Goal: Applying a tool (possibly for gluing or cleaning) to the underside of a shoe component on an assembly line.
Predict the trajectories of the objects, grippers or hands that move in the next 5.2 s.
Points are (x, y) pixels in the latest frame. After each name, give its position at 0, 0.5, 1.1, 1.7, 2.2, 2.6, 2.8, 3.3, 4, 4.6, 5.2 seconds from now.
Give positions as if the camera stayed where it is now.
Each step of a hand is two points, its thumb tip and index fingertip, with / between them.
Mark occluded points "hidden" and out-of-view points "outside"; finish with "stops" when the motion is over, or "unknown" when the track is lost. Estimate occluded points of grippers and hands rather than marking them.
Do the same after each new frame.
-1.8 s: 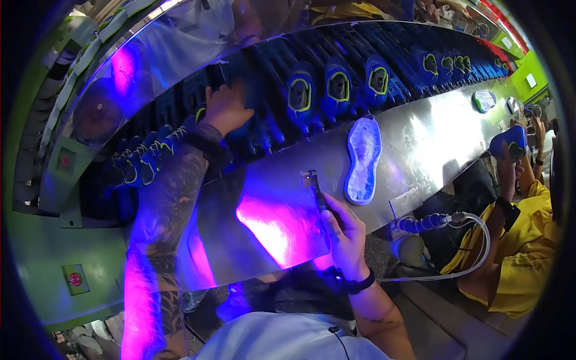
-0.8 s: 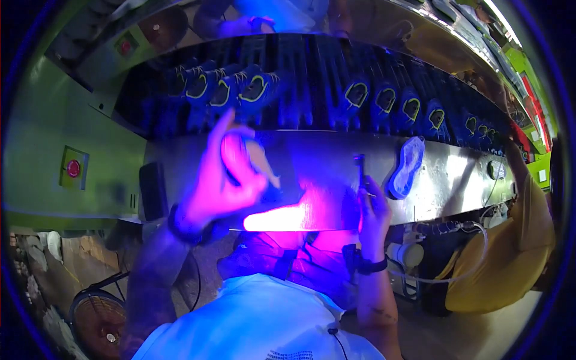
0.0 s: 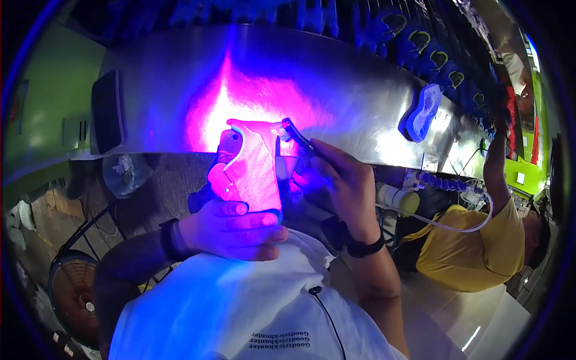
black-handled glue brush: (297, 136) (297, 180) (298, 186) (336, 195) (351, 140) (305, 129) (329, 124) (343, 145) (339, 151) (331, 171) (379, 149)
blue shoe with green trim: (254, 171) (250, 169) (251, 175) (297, 179) (322, 119) (250, 88) (267, 137) (281, 162) (292, 171) (288, 146) (310, 150)
left hand: (262, 244)/(279, 243) (268, 241)/(283, 243) (258, 225)/(261, 233) (299, 198)/(297, 137) (303, 153)/(311, 50) (253, 144)/(237, 61) (256, 200)/(242, 104) (262, 229)/(263, 119) (279, 219)/(264, 115) (265, 143)/(253, 82) (245, 108)/(279, 118)
right hand: (317, 164)/(316, 143) (311, 202)/(312, 180) (317, 210)/(316, 187) (349, 230)/(355, 202) (369, 179)/(382, 148) (318, 157)/(322, 135) (345, 161)/(352, 130) (357, 185)/(365, 153) (349, 187)/(361, 163) (350, 207)/(355, 179) (396, 181)/(412, 158)

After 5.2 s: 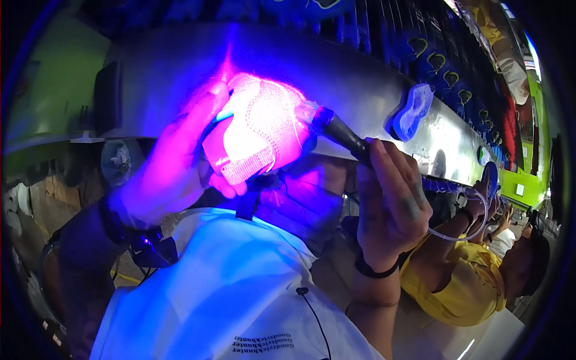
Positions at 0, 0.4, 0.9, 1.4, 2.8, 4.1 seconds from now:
black-handled glue brush: (339, 132) (330, 149) (319, 150) (385, 105) (377, 106) (268, 154)
blue shoe with green trim: (258, 128) (255, 144) (250, 146) (388, 25) (417, 49) (417, 49)
blue shoe with green trim: outside outside outside hidden outside (219, 150)
left hand: (207, 92)/(245, 106) (210, 126)/(257, 169) (220, 143)/(257, 173) (379, 31)/(371, 3) (344, 24)/outside (237, 226)/(241, 221)
right hand: (364, 169)/(372, 139) (359, 170)/(367, 150) (335, 169)/(340, 148) (381, 123)/(385, 112) (376, 127)/(379, 116) (280, 180)/(281, 164)

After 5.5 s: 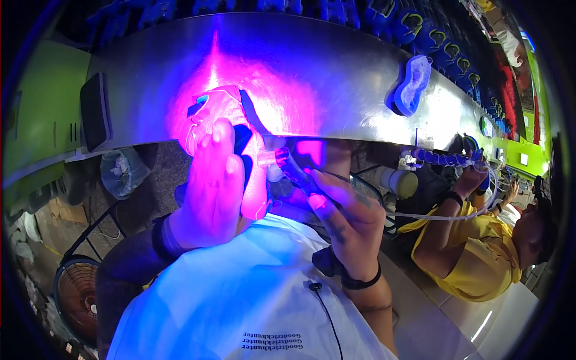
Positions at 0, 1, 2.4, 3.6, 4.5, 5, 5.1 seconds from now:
black-handled glue brush: (293, 170) (300, 107) (311, 145) (315, 144) (346, 121) (327, 130) (332, 119)
blue shoe with green trim: (236, 148) (247, 65) (249, 129) (237, 109) (266, 132) (252, 144) (260, 148)
left hand: (250, 164)/(246, 156) (254, 117)/(230, 2) (236, 195)/(223, 99) (214, 107)/(231, 88) (206, 120)/(259, 147) (224, 145)/(288, 173) (222, 137)/(289, 160)
right hand: (312, 204)/(314, 177) (307, 134)/(313, 110) (323, 177)/(332, 151) (341, 181)/(341, 148) (382, 141)/(389, 116) (353, 151)/(357, 125) (349, 145)/(352, 120)

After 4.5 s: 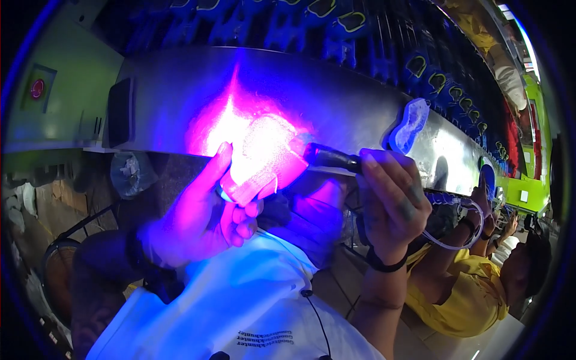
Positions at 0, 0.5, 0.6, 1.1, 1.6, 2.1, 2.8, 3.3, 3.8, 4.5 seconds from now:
black-handled glue brush: (330, 157) (318, 163) (324, 154) (380, 126) (379, 126) (377, 125) (294, 133) (269, 137) (268, 175) (266, 189)
blue shoe with green trim: (265, 160) (254, 169) (260, 173) (403, 50) (421, 70) stops
blue shoe with green trim: (350, 23) (350, 23) (350, 23) (364, 26) (380, 29) (395, 55) stops
blue shoe with green trim: (321, 9) (321, 9) (321, 9) (321, 9) (332, 8) (341, 7) (217, 141) (228, 171) stops
left hand: (218, 143)/(258, 172) (229, 166)/(280, 197) (229, 158)/(282, 186) (400, 49)/(387, 23) (370, 32)/(367, 17) (355, 18)/(336, 4) (240, 166)/(224, 108) (238, 238)/(241, 235) (238, 234)/(248, 237) (229, 224)/(228, 213)
right hand: (362, 176)/(364, 155) (339, 184)/(344, 161) (337, 178)/(342, 156) (378, 147)/(382, 136) (378, 148)/(385, 137) (374, 146)/(378, 135) (307, 161)/(310, 142) (285, 160)/(287, 142) (280, 198)/(282, 181) (282, 214)/(283, 192)

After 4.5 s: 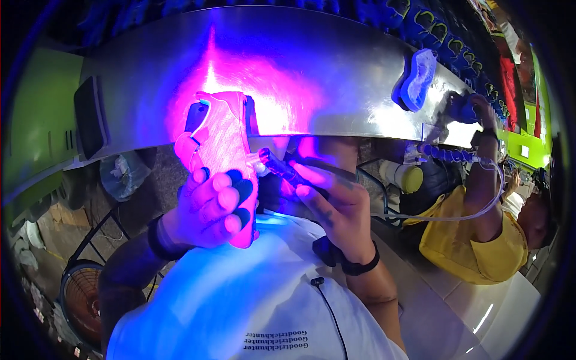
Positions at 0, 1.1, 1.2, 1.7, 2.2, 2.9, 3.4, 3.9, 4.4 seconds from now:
black-handled glue brush: (278, 166) (341, 126) (337, 115) (280, 107) (331, 108) (326, 151) (322, 135) (321, 150) (351, 127)
blue shoe with green trim: (225, 157) (287, 102) (282, 84) (224, 71) (257, 146) (256, 131) (255, 137) (245, 112) (264, 121)
left hand: (242, 215)/(240, 207) (281, 139)/(268, 29) (275, 128)/(260, 15) (223, 128)/(211, 40) (241, 222)/(230, 112) (253, 196)/(230, 93) (242, 183)/(223, 97) (237, 123)/(231, 70) (214, 91)/(243, 83)
right hand: (301, 194)/(298, 167) (363, 167)/(375, 133) (359, 155)/(371, 121) (299, 132)/(303, 109) (359, 156)/(368, 119) (340, 192)/(348, 163) (342, 173)/(351, 144) (345, 191)/(347, 157) (382, 164)/(391, 132)

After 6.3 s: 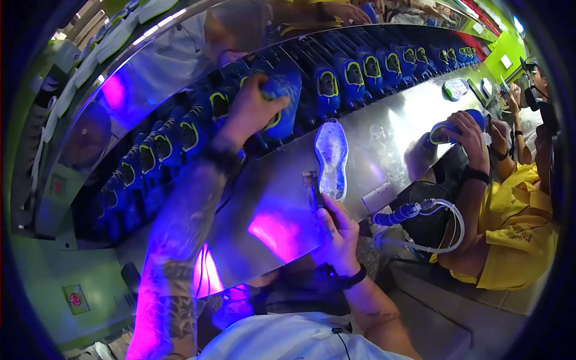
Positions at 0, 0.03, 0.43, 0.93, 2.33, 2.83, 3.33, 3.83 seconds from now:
black-handled glue brush: (314, 190) (313, 189) (308, 195) (309, 192) (242, 269) (246, 288) (252, 303) (260, 308)
blue shoe with green trim: (247, 86) (247, 86) (255, 85) (260, 114) hidden hidden hidden hidden
blue shoe with green trim: (219, 104) (219, 104) (219, 104) (229, 103) (231, 297) (227, 298) (220, 302) (215, 312)
left hand: (283, 105)/(264, 81) (289, 95)/(268, 72) (266, 71)/(251, 57) (244, 88)/(224, 85) (256, 338)/(253, 343) (262, 332)/(240, 341) (252, 324)/(230, 325) (239, 313)/(197, 300)
right hand: (322, 211)/(324, 195) (319, 212)/(323, 194) (318, 217)/(320, 199) (318, 215)/(321, 199) (259, 283)/(256, 269) (262, 301)/(257, 286) (270, 317)/(264, 301) (276, 325)/(269, 310)

